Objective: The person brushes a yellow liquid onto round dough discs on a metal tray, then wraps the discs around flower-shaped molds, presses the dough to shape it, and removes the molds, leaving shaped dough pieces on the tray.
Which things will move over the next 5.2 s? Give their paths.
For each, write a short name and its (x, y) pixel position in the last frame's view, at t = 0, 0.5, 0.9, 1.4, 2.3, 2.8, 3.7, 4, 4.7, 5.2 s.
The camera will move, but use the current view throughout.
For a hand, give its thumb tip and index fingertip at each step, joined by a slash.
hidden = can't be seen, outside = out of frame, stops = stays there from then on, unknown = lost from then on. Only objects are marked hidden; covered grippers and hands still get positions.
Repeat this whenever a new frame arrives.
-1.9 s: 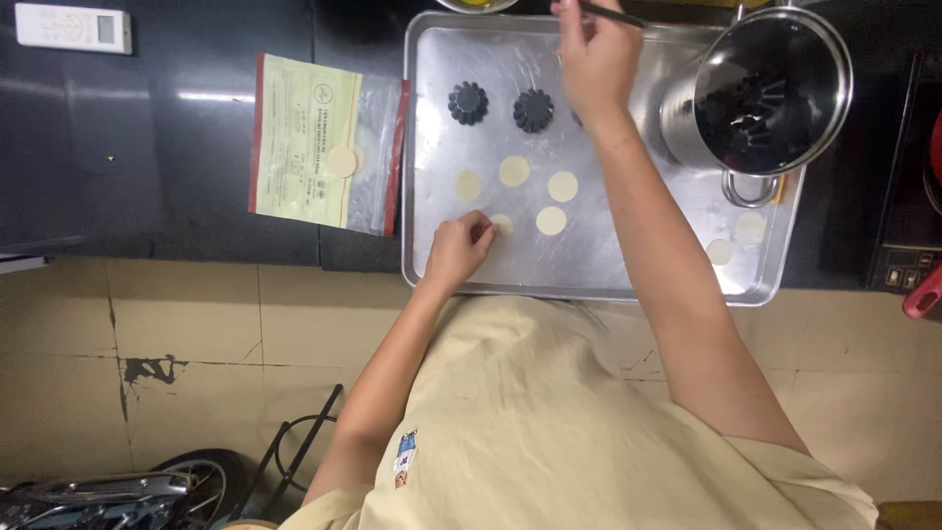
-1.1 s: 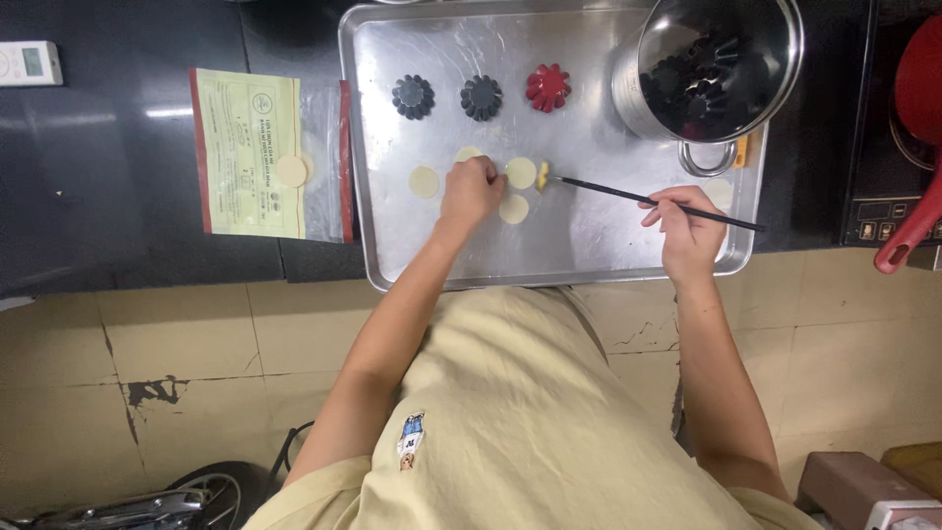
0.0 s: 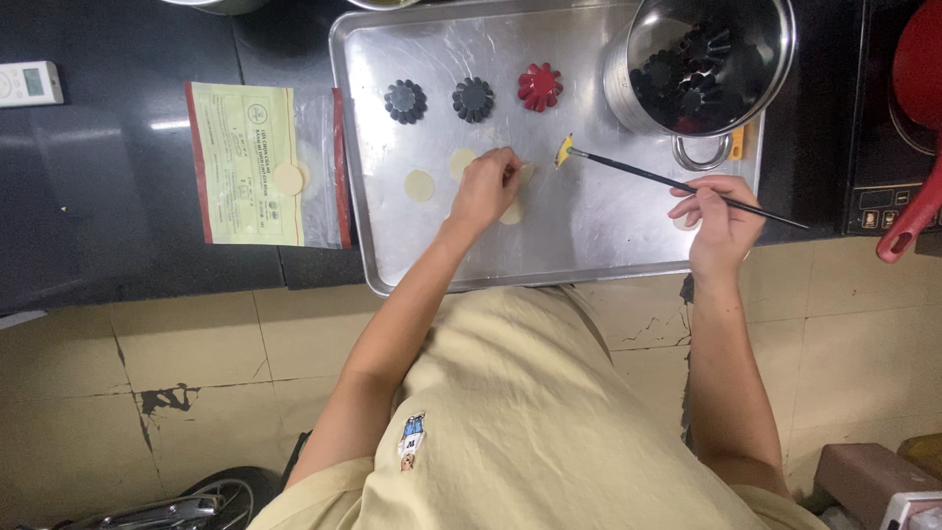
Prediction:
long black-handled brush: (680, 185) (608, 187) (599, 189) (601, 181) (625, 175) (418, 8) (601, 241) (619, 255) (654, 245) (624, 238)
left hand: (513, 176)/(514, 169) (490, 176)/(485, 168) (488, 176)/(482, 166) (486, 176)/(475, 169) (463, 203)/(460, 197) (424, 225)/(416, 223) (464, 213)/(459, 210) (474, 207)/(468, 206) (494, 213)/(495, 209) (469, 218)/(473, 214)
right hand: (706, 189)/(694, 186) (632, 189)/(623, 186) (616, 193)/(609, 191) (612, 174)/(608, 179) (629, 162)/(621, 166) (408, 5)/outside (620, 243)/(612, 236) (626, 256)/(618, 251) (669, 247)/(660, 241) (645, 239)/(635, 237)

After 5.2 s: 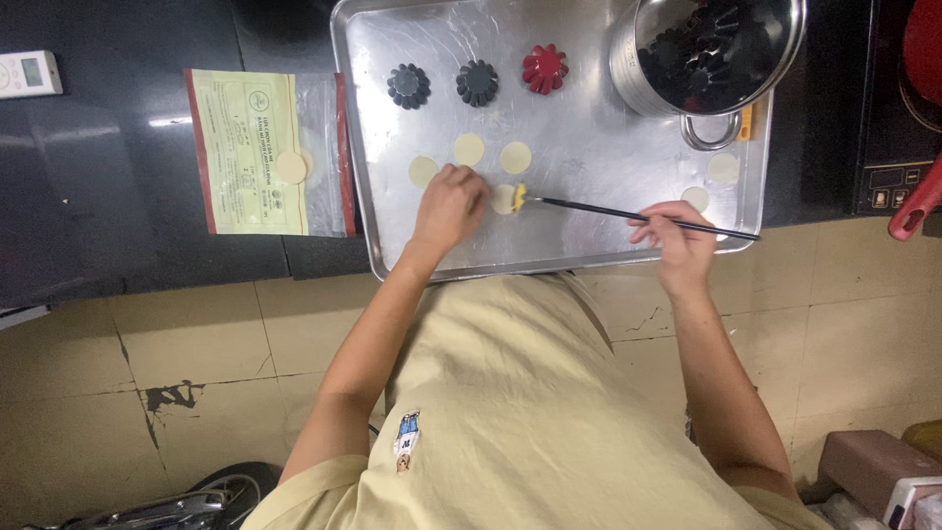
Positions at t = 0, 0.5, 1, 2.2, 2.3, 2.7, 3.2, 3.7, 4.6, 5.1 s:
long black-handled brush: (636, 216) (600, 218) (617, 214) hidden hidden hidden hidden hidden hidden hidden
red flower-shaped mold: (545, 69) (545, 69) (545, 69) (535, 63) (532, 67) (578, 104) (581, 179) (574, 184) (612, 201) (620, 242)
red flower-shaped mold: hidden hidden hidden hidden hidden (573, 105) (556, 190) (555, 187) (510, 205) (503, 208)
fluted dough piece: hidden hidden hidden hidden hidden hidden hidden hidden (538, 208) (513, 201)
left hand: (477, 200)/(481, 196) (484, 198)/(475, 193) (481, 198)/(471, 193) (491, 199)/(486, 183) (490, 197)/(486, 182) (506, 179)/(492, 162) (571, 224)/(569, 139) (565, 221)/(564, 151) (490, 245)/(515, 151) (440, 214)/(524, 157)
right hand: (657, 216)/(647, 215) (615, 219)/(608, 215) (622, 211)/(611, 211) (527, 91)/(533, 35) (532, 100)/(538, 50) (599, 130)/(568, 76) (576, 217)/(543, 149) (569, 216)/(549, 152) (579, 259)/(610, 151) (573, 286)/(611, 180)

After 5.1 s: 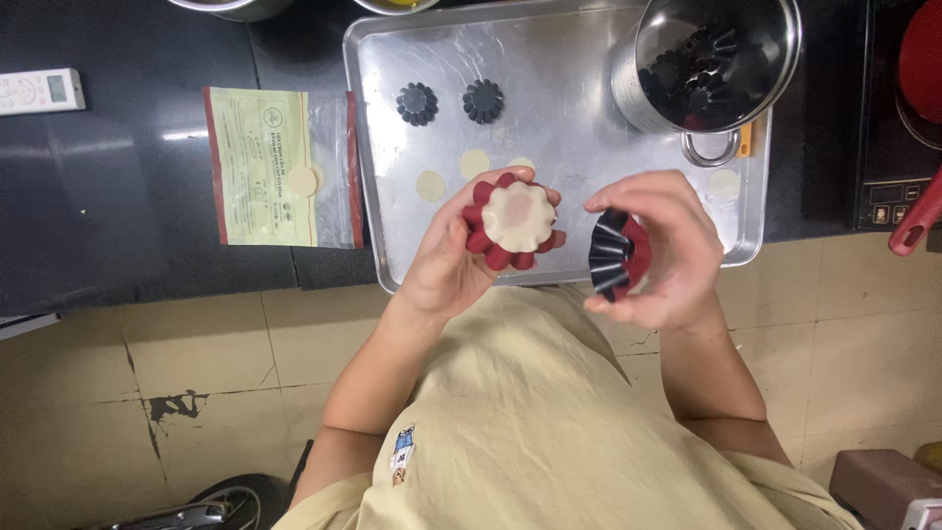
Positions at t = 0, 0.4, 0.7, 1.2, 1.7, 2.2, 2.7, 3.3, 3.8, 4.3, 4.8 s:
red flower-shaped mold: (620, 255) (599, 238) (579, 243) (576, 244) (570, 175) (590, 241) (604, 207) (568, 54) (560, 44) stops
red flower-shaped mold: (508, 222) (532, 229) (541, 242) (551, 244) hidden hidden hidden hidden hidden hidden hidden
red flower-shaped mold: hidden hidden hidden hidden hidden hidden hidden hidden (726, 64) (598, 169) (552, 141)
red flower-shaped mold: hidden hidden hidden hidden hidden hidden hidden hidden (742, 51) (617, 161) (629, 182)
fluted dough piece: (518, 215) (559, 234) hidden hidden hidden hidden hidden hidden hidden hidden hidden
left hand: (449, 227)/(529, 174) (526, 284)/(527, 185) (540, 298)/(537, 199) (557, 304)/(549, 215) (558, 203)/(566, 184) (604, 263)/(592, 233) (622, 230)/(618, 198) (597, 37)/(579, 15) (625, 81)/(634, 74) (588, 163)/(592, 165) (539, 137)/(541, 130)
right hand: (575, 296)/(611, 196) (560, 288)/(598, 185) (549, 288)/(573, 189) (564, 295)/(564, 194) (583, 195)/(595, 133) (614, 263)/(621, 233) (630, 223)/(631, 186) (730, 43)/(717, 21) (717, 85)/(733, 24) (600, 177)/(616, 135) (618, 200)/(634, 162)

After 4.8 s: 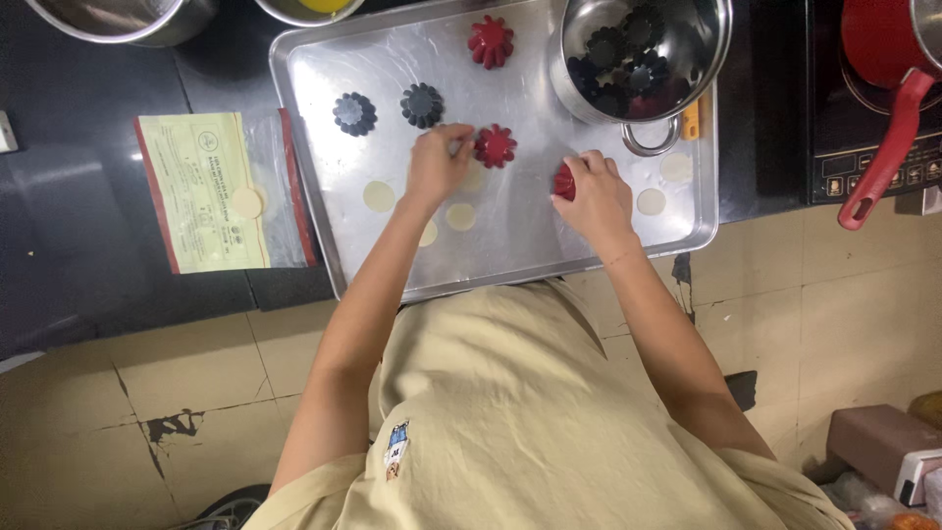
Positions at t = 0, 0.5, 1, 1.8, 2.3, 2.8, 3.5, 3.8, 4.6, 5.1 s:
red flower-shaped mold: (567, 181) (577, 177) (577, 177) (577, 177) (577, 177) (572, 179) (566, 181) (555, 171) (487, 142) (488, 142)
round dough disc: (471, 177) (464, 177) (489, 190) (491, 142) (489, 142) (491, 140) (487, 139) (487, 139) hidden hidden
left hand: (469, 144)/(470, 136) (458, 177)/(455, 169) (477, 186)/(472, 185) (482, 139)/(475, 148) (483, 139)/(473, 144) (480, 138)/(472, 145) (440, 157)/(441, 163) (430, 167)/(431, 172) (417, 179)/(420, 181) (399, 160)/(402, 158)
right hand: (555, 201)/(566, 161) (497, 179)/(505, 134) (498, 168)/(497, 125) (500, 139)/(506, 137) (506, 135)/(504, 135) (524, 135)/(522, 129) (558, 201)/(567, 162) (543, 193)/(554, 151) (468, 161)/(482, 121) (469, 164)/(482, 122)

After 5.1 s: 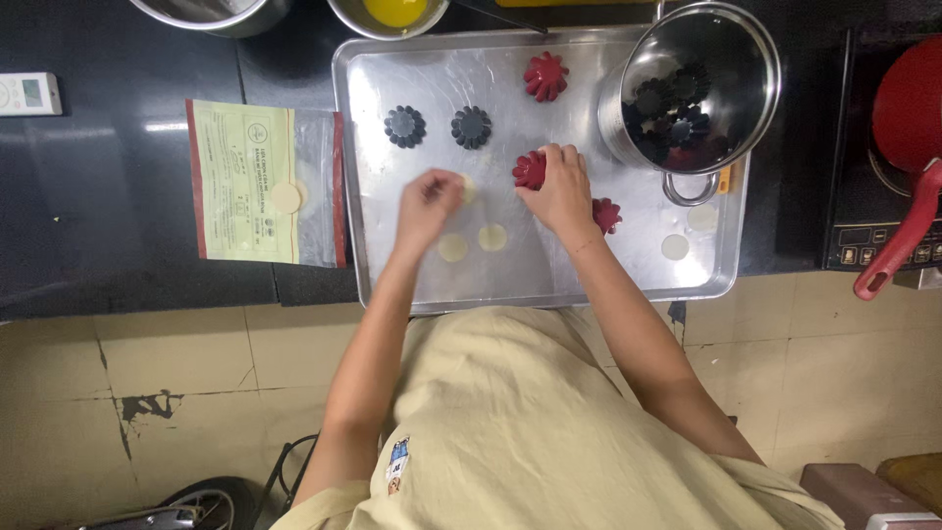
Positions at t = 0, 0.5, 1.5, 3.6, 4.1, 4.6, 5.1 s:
long black-handled brush: (486, 13) (486, 13) (777, 217) outside outside outside outside
small steel bowl of melted butter: (389, 13) outside (664, 165) outside outside outside outside
left hand: (456, 181)/(459, 178) outside/(372, 19) (622, 171)/(611, 184) outside outside outside (676, 111)/(671, 136)
right hand: (520, 192)/(540, 155) (522, 187)/(551, 143) (724, 248)/(736, 244) outside outside outside (808, 255)/(808, 255)

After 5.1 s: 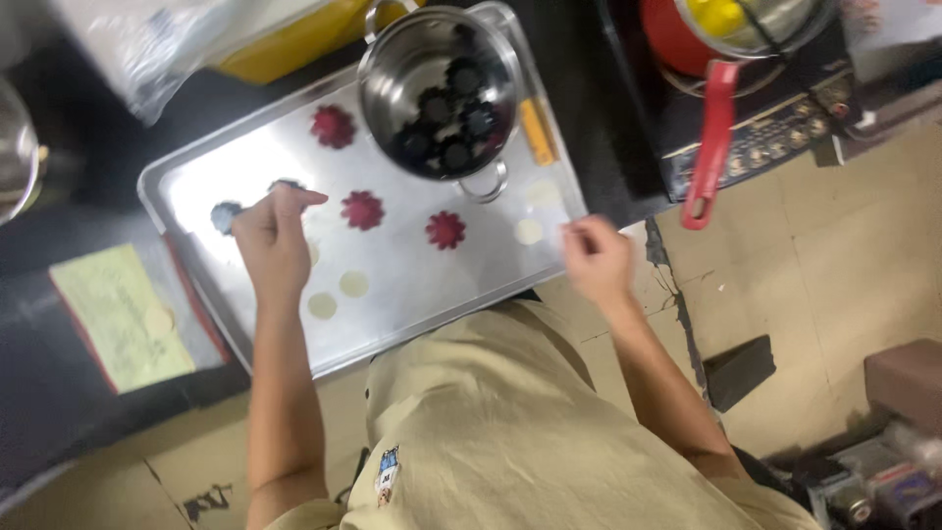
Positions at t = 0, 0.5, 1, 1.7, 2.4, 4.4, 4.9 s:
red flower-shaped mold: (445, 230) (444, 227) (443, 232) (417, 224) (403, 241) stops
left hand: (284, 186)/(319, 197) (305, 281)/(296, 264) (292, 315)/(286, 295) (329, 251)/(309, 219) (263, 342)/(254, 335) (310, 327)/(305, 321) (289, 338)/(284, 331)
right hand: (566, 229)/(568, 228) (392, 268)/(391, 227) (381, 278)/(384, 239) (366, 267)/(359, 231) (346, 283)/(344, 279) unknown

